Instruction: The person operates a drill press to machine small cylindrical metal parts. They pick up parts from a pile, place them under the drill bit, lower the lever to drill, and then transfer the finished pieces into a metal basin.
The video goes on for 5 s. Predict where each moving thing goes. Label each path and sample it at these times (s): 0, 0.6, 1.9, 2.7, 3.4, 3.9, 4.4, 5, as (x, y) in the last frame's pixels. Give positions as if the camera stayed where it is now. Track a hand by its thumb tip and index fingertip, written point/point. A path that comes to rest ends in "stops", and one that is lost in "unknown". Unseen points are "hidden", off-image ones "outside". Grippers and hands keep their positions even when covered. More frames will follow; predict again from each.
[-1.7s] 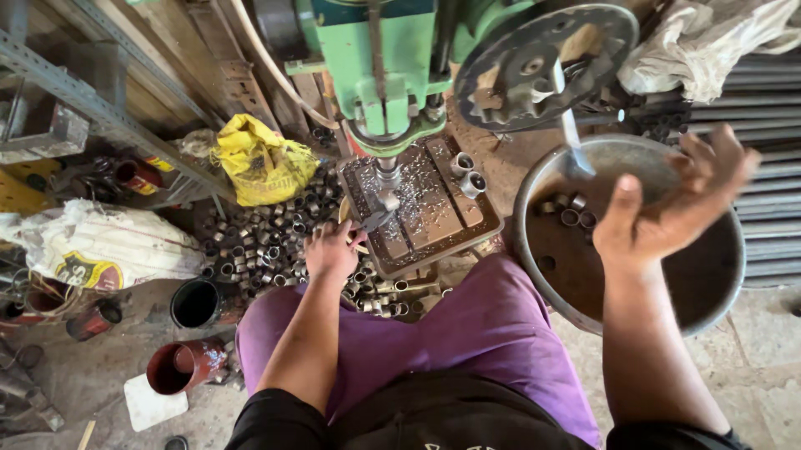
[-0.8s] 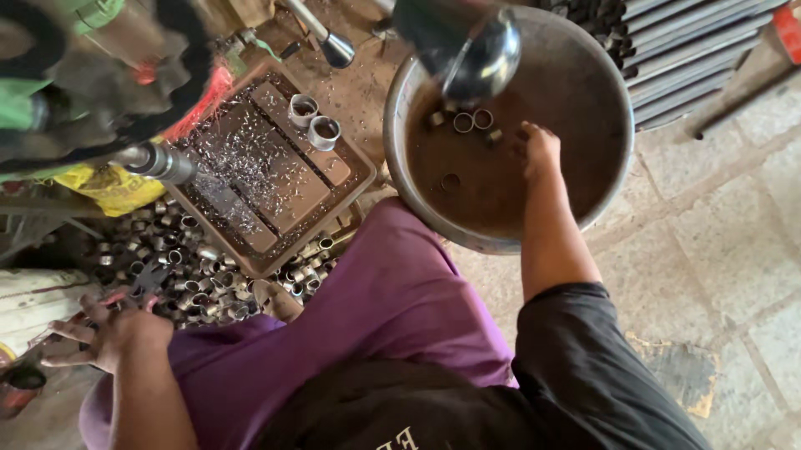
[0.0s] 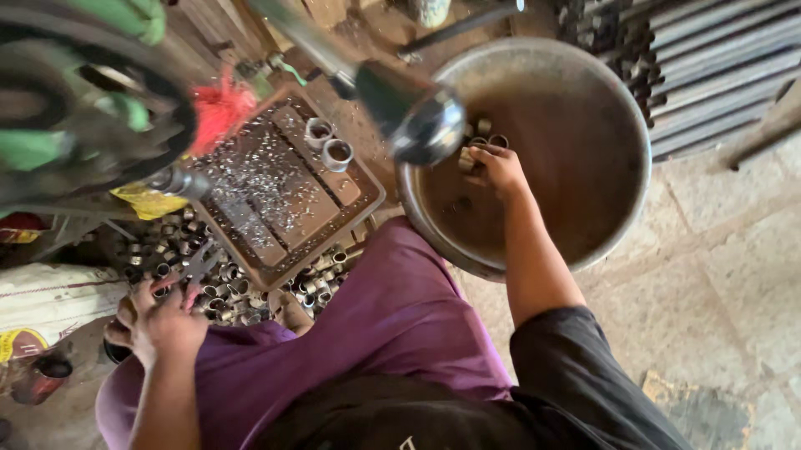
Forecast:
red-handled pliers: (194, 267) (243, 279) (276, 290) (219, 266) (214, 246) (215, 246) (217, 243) (220, 239)
drill press feed wheel with lever handles: (50, 106) (50, 106) (50, 106) (50, 106) (148, 98) (193, 61) (196, 53) (191, 45)
short metal sleeve: (469, 160) (358, 184) (311, 225) (260, 217) (254, 201) stops
left hand: (194, 306)/(191, 296) (231, 308)/(234, 303) (277, 327)/(280, 308) (205, 288)/(205, 274) (208, 261)/(195, 253) (209, 260)/(195, 252) (212, 259)/(197, 255) (216, 255)/(198, 251)
right hand: (474, 149)/(469, 146) (351, 183)/(334, 196) (291, 246)/(283, 240) (396, 192)/(370, 186) (333, 156)/(320, 92) (342, 118)/(345, 119) (317, 113)/(332, 132) (317, 107)/(345, 129)

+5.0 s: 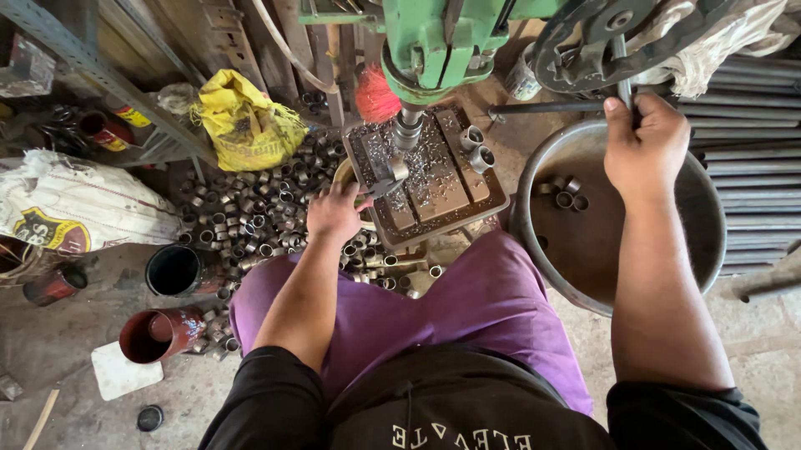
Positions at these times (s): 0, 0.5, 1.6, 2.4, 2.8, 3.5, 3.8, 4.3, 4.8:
drill press feed wheel with lever handles: (628, 25) (633, 22) (656, 27) (659, 23) (664, 31) (637, 50) (637, 39) (617, 27) (629, 33)
left hand: (372, 202)/(353, 193) (371, 200)/(356, 192) (372, 204)/(358, 193) (371, 205)/(357, 195) (371, 207)/(358, 200) (364, 210)/(350, 199) (358, 210)/(349, 198) (363, 206)/(349, 199) (365, 207)/(350, 200)
right hand: (613, 105)/(620, 128) (607, 101)/(618, 129) (608, 108)/(611, 112) (606, 106)/(606, 116) (603, 100)/(578, 112) (630, 40)/(636, 7) (630, 119)/(635, 74) (620, 121)/(615, 108) (598, 119)/(598, 117)

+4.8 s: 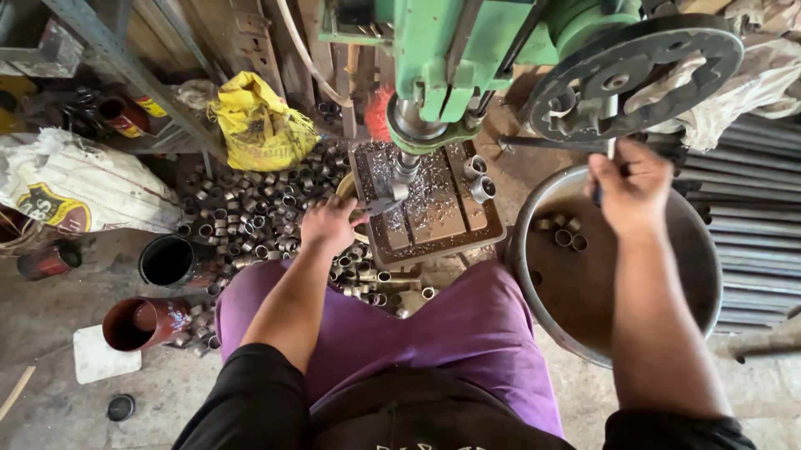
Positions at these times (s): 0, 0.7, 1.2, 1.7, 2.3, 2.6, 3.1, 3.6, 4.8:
red-handled pliers: (378, 206) (374, 192) (372, 192) (369, 205) (351, 196) (309, 196) (294, 201) (416, 265) (424, 267)
short metal sleeve: (399, 191) (395, 168) (387, 172) (384, 183) (369, 177) (328, 177) (314, 177) hidden hidden
short metal sleeve: (534, 278) (534, 278) (534, 278) (543, 269) (553, 258) (553, 251) (577, 239) (469, 256) (461, 256)
left hand: (365, 216)/(351, 207) (352, 217)/(346, 196) (348, 225)/(343, 198) (347, 227)/(340, 206) (344, 234)/(347, 217) (289, 230)/(285, 218) (284, 238)/(292, 217) (384, 287)/(380, 279) (381, 300)/(391, 290)
right hand: (597, 156)/(598, 154) (728, 235)/outside (601, 246)/(608, 241) (530, 275)/(534, 273) (536, 258)/(544, 255) (560, 247)/(554, 243) (589, 244)/(585, 228) (483, 245)/(474, 241) (471, 273)/(467, 252)

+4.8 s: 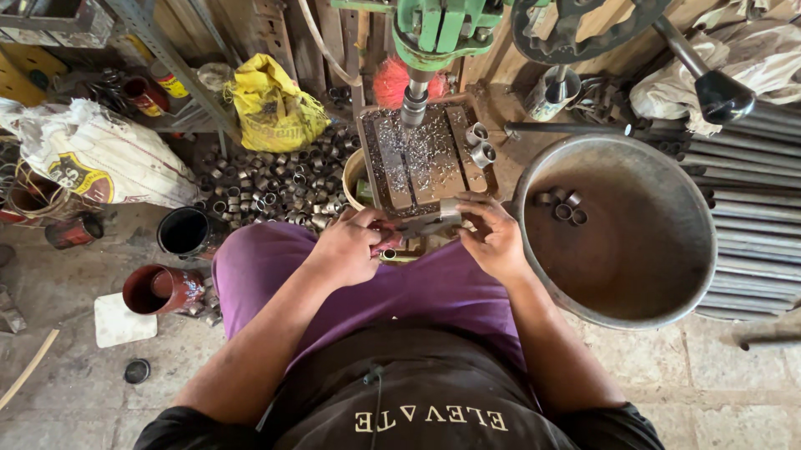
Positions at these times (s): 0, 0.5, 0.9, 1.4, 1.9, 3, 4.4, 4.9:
red-handled pliers: (416, 225) (415, 227) (389, 194) (377, 175) stops
drill press feed wheel with lever handles: (588, 10) (588, 10) (588, 10) (644, 33) (637, 32) (602, 29) (625, 18) (630, 22)
short metal sleeve: (451, 210) (445, 209) (411, 180) (396, 158) stops
left hand: (373, 255)/(383, 247) (374, 247)/(390, 238) (363, 206)/(360, 191) (365, 184)/(356, 170) (366, 184)/(357, 169) (364, 178)/(354, 166) (365, 182)/(354, 172) (366, 182)/(357, 172)
right hand: (461, 230)/(457, 208) (457, 228)/(453, 203) (519, 194)/(522, 178) (720, 96)/(711, 109) (702, 118)/(697, 130) (599, 103)/(597, 113) (599, 110)/(597, 130) (607, 107)/(596, 130)

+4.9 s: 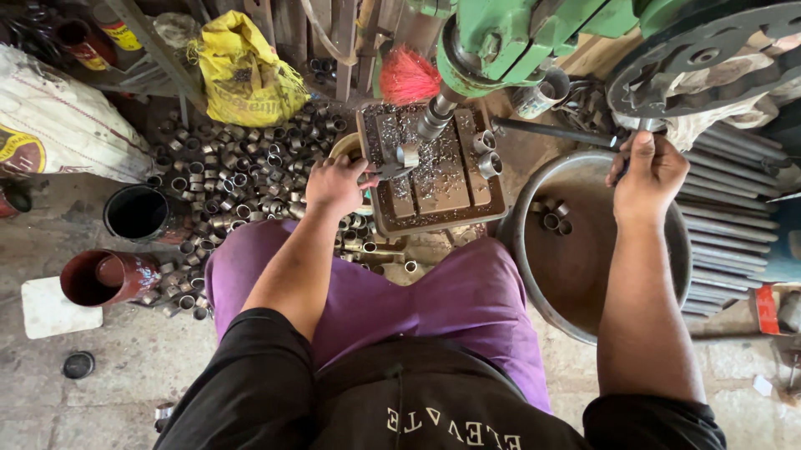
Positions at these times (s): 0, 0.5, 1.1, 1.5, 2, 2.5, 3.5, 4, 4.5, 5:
red-handled pliers: (387, 171) (387, 170) (389, 167) (386, 169) (384, 170) (380, 165) (380, 164) (368, 159) (298, 173) (299, 171)
drill press feed wheel with lever handles: (708, 58) (703, 55) (703, 64) (679, 84) (681, 66) (664, 44) (687, 26) (726, 46) stops
short metal sleeve: (408, 155) (408, 153) (409, 151) (408, 155) (407, 156) (403, 151) (402, 150) (389, 142) hidden hidden
short metal sleeve: (564, 226) (564, 226) (564, 226) (564, 226) (564, 226) (564, 226) (564, 226) (564, 226) (564, 226) (575, 240)
short metal sleeve: (551, 221) (551, 221) (551, 221) (551, 221) (551, 221) (551, 221) (551, 221) (551, 221) (551, 221) (565, 233)
left hand: (375, 178)/(365, 167) (375, 177)/(362, 167) (377, 175)/(365, 167) (373, 178)/(361, 167) (371, 177)/(361, 161) (370, 176)/(357, 162) (366, 177)/(356, 159) (334, 179)/(340, 156) (295, 191)/(269, 177) (292, 205)/(281, 174)
right hand: (645, 132)/(626, 152) (643, 128)/(627, 147) (646, 97)/(620, 99) (649, 83)/(638, 78) (679, 144)/(678, 110) (656, 155)/(645, 136) (729, 194)/outside (774, 211)/outside (611, 237)/(619, 234) (577, 245)/(578, 237)

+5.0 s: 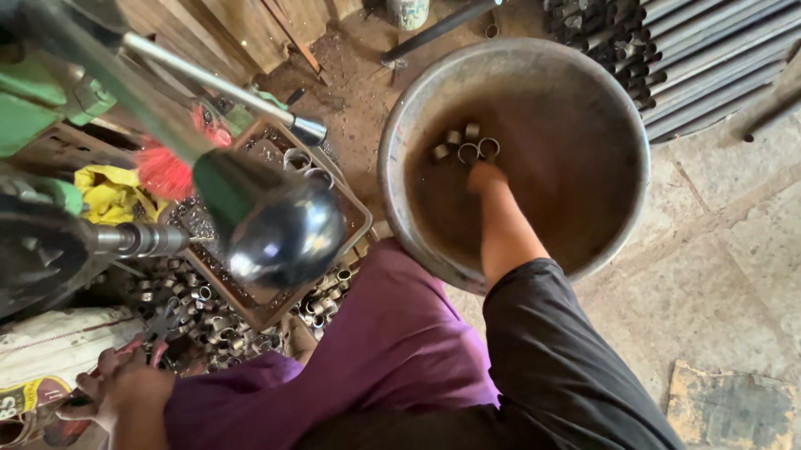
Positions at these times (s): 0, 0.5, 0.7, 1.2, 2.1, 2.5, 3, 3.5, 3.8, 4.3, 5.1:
red-handled pliers: (156, 328) (176, 319) (169, 321) (165, 330) (242, 326) (254, 319) (258, 318) (225, 297) (224, 277) (217, 277) (215, 281)
drill press feed wheel with lever handles: (31, 256) (31, 256) (31, 256) (31, 256) (31, 256) (31, 256) (31, 256) (31, 256) (127, 125) (143, 134) (186, 97)
short metal sleeve: (488, 148) (456, 156) (442, 160) (400, 171) (322, 229) (308, 240) (304, 245) (263, 234) (258, 223) stops
short metal sleeve: (468, 154) (432, 209) (432, 216) (403, 247) hidden hidden hidden hidden hidden hidden hidden
left hand: (171, 362)/(144, 343) (172, 368)/(156, 343) (168, 358)/(157, 339) (167, 373)/(166, 345) (230, 364)/(231, 346) (232, 366)/(243, 338) (238, 362)/(247, 343) (216, 316)/(206, 314) (218, 296)/(202, 295) (212, 297)/(197, 296) (211, 298)/(195, 297)
right hand: (467, 175)/(468, 162) (441, 216)/(442, 209) (422, 215)/(422, 208) (390, 207)/(383, 206) (303, 281)/(276, 268) (298, 290)/(267, 291) (295, 294)/(258, 295) (279, 281)/(269, 282) (290, 176)/(280, 141) (289, 193)/(258, 144) (312, 168)/(313, 161)

